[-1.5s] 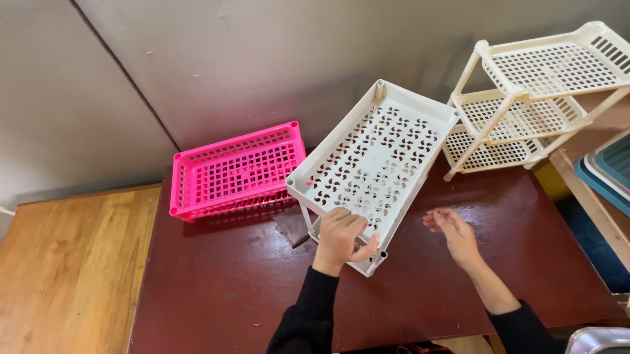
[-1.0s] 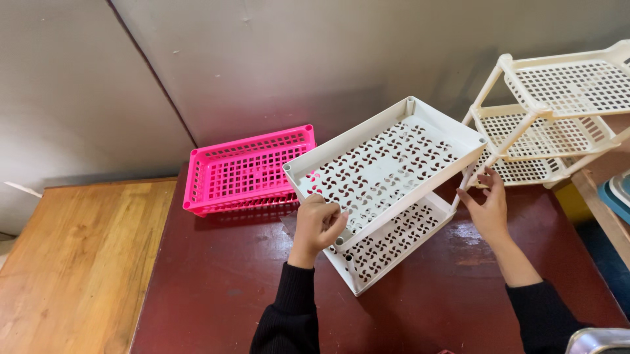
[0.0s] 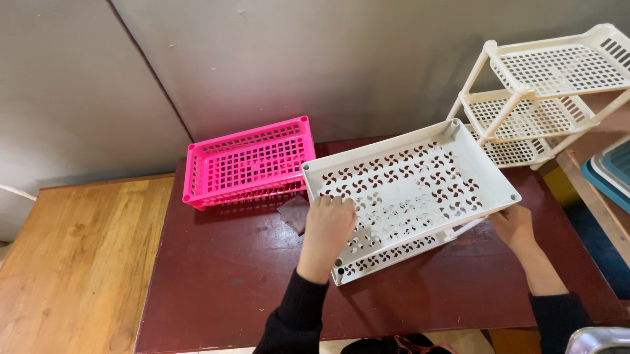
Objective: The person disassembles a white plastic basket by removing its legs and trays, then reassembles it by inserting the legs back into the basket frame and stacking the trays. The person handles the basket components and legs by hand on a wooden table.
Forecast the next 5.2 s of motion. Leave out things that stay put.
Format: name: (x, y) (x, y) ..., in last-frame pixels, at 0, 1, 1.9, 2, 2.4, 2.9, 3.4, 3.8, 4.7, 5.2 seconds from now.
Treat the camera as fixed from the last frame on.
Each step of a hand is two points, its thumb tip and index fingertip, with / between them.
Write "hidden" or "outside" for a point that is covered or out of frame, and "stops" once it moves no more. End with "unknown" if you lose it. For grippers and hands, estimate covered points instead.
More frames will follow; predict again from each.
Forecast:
white perforated tray: (408, 192) (379, 200) (425, 160) (434, 159) (451, 163) (456, 156) (418, 143) (385, 133) (380, 162) (381, 160)
white perforated tray: (389, 254) (362, 261) (403, 246) stops
white tube leg: hidden hidden hidden hidden hidden hidden (455, 191) (467, 186) stops
white tube leg: (471, 225) hidden (511, 248) (515, 246) (515, 253) (516, 262) stops
left hand: (355, 210)/(349, 211) (511, 213)/(484, 221) (584, 188)/(537, 212) (589, 208)/(539, 224) (600, 266)/(552, 259) (400, 161)/(367, 140) (318, 160)/(328, 161) (314, 157)/(322, 156) (341, 187)/(331, 180) (336, 187)/(321, 181)
right hand: (491, 210)/(491, 208) (465, 225)/(462, 221) (487, 221)/(490, 238) (499, 225)/(492, 238) (592, 185)/(535, 174) (561, 160)/(536, 144) (519, 119)/(485, 123) (488, 165)/(476, 171) (488, 179)/(481, 173) (489, 179)/(482, 172)

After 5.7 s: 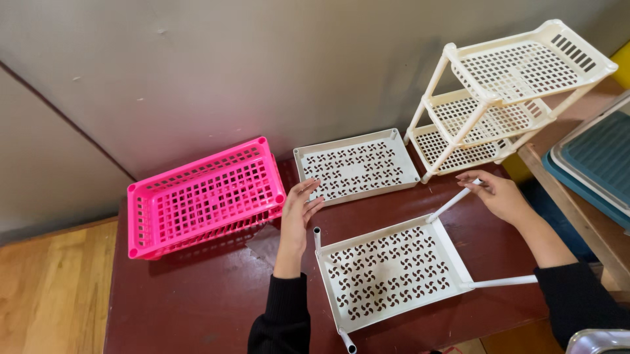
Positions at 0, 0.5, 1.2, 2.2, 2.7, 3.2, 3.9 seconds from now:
white tube leg: (454, 201) (459, 204) (473, 207) (470, 199) stops
left hand: (303, 193)/(310, 183) (355, 228)/(352, 213) (396, 250)/(386, 229) (417, 251)/(397, 214) (414, 248)/(394, 212) stops
right hand: (467, 186)/(460, 178) (465, 187)/(460, 184) (473, 181)/(474, 191) (459, 178)/(473, 196) stops

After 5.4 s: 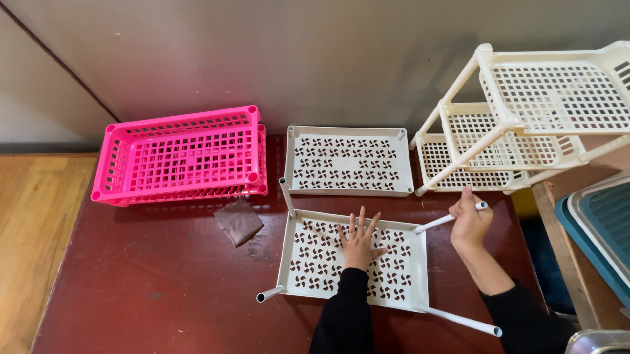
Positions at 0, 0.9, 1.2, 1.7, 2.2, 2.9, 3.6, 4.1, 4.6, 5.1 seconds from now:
white perforated tray: (353, 261) (353, 261) (353, 261) (353, 261) (353, 261) (372, 256) (379, 262) stops
white tube leg: (449, 217) (414, 229) (368, 233) (379, 246) stops
white tube leg: (464, 321) (464, 321) (464, 321) (464, 321) (466, 307) (506, 299) (520, 313) (540, 321) outside outside
left hand: (389, 256)/(378, 214) (389, 248)/(386, 231) (360, 240)/(345, 234) (355, 244)/(342, 227) (360, 240)/(345, 225) (407, 288)/(391, 249) stops
right hand: (467, 187)/(463, 212) (470, 208)/(441, 224) (407, 224)/(401, 250) (446, 232)/(417, 263) (449, 288)/(452, 301) (491, 259)/(488, 284) (474, 263)/(483, 286) (475, 252)/(477, 278) (494, 266)/(477, 283) (478, 258)/(484, 284)

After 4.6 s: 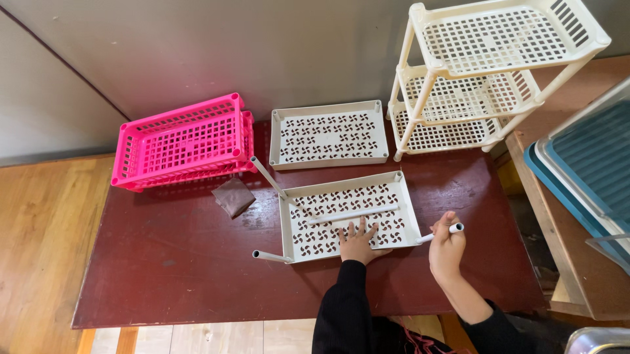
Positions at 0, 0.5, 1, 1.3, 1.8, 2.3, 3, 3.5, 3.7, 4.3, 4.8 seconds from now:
white tube leg: (441, 234) (443, 232) (443, 236) (446, 232) (415, 207) (383, 213) (363, 209) (359, 201) stops
white tube leg: (268, 177) (268, 177) (268, 177) (268, 177) (268, 177) (268, 177) (268, 177) (268, 177) (273, 178) (286, 181) (291, 183)
left hand: (393, 255)/(377, 223) (393, 254)/(378, 223) (393, 255)/(378, 224) (393, 254)/(378, 223) (395, 257)/(378, 224) (382, 240)/(376, 234) (345, 222)/(338, 204) (348, 135)/(347, 134) (295, 121)/(287, 118) (297, 180)/(297, 190) (304, 183)/(298, 199)
right hand: (450, 214)/(438, 233) (439, 210)/(448, 234) (430, 223)/(446, 244) (447, 203)/(447, 231) (472, 184)/(440, 196) (400, 204)/(399, 211) (377, 214)/(379, 209) (359, 203)/(360, 200) (348, 205)/(351, 200) (344, 229)/(353, 186) (344, 240)/(358, 194)

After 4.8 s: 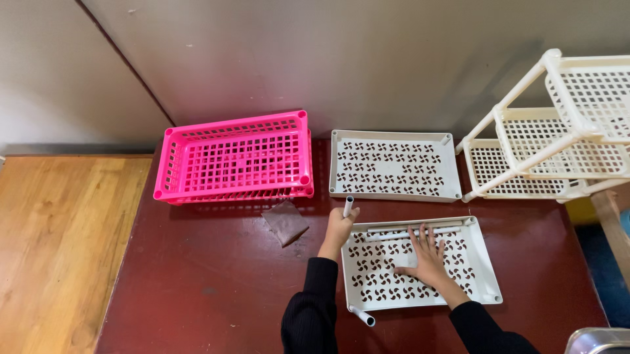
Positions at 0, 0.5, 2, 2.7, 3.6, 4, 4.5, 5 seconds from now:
white perforated tray: (418, 264) (418, 264) (418, 264) (418, 264) (418, 264) (418, 264) (418, 264) (421, 246)
white tube leg: (348, 209) (347, 213) (351, 212) (356, 214) (410, 240) (421, 235) stops
white tube leg: (362, 316) (362, 316) (362, 316) (362, 316) (362, 316) (362, 316) (365, 305) (353, 246)
left hand: (356, 208)/(348, 225) (348, 203)/(351, 222) (357, 205)/(352, 222) (365, 212)/(358, 225) (388, 236)/(397, 214) (331, 255)/(345, 235) (357, 302)/(363, 300) (360, 236)/(352, 254)
right hand: (391, 274)/(409, 225) (389, 271)/(409, 227) (390, 267)/(411, 226) (390, 268)/(412, 226) (397, 266)/(417, 222) (424, 244)/(428, 242) (412, 267)/(420, 236) (411, 278)/(407, 248)

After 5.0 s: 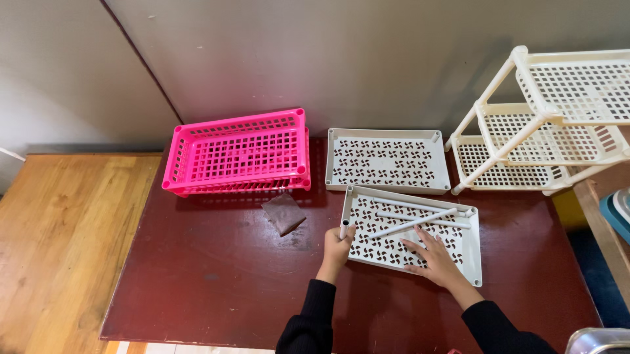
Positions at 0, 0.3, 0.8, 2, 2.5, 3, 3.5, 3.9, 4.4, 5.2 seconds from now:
white perforated tray: (411, 235) (412, 230) (412, 230) (412, 230) (412, 230) (412, 230) (408, 231) (402, 222) (397, 171) (386, 151)
white tube leg: (344, 232) (340, 234) (336, 227) (329, 226) (361, 195) (374, 221) (385, 208) stops
left hand: (353, 227)/(346, 245) (346, 226)/(345, 244) (336, 217)/(346, 229) (338, 216)/(346, 234) (378, 204)/(373, 211) (411, 242)/(413, 218) (392, 250)/(390, 237) (369, 266)/(367, 254) (364, 215)/(368, 210) (363, 190)/(360, 187)
right hand: (404, 268)/(401, 239) (400, 273)/(398, 240) (398, 266)/(399, 237) (399, 266)/(398, 237) (399, 267)/(398, 239) (400, 271)/(408, 244) (405, 274)/(407, 269) (415, 269)/(412, 266) (413, 213)/(409, 208) (443, 187)/(461, 185)

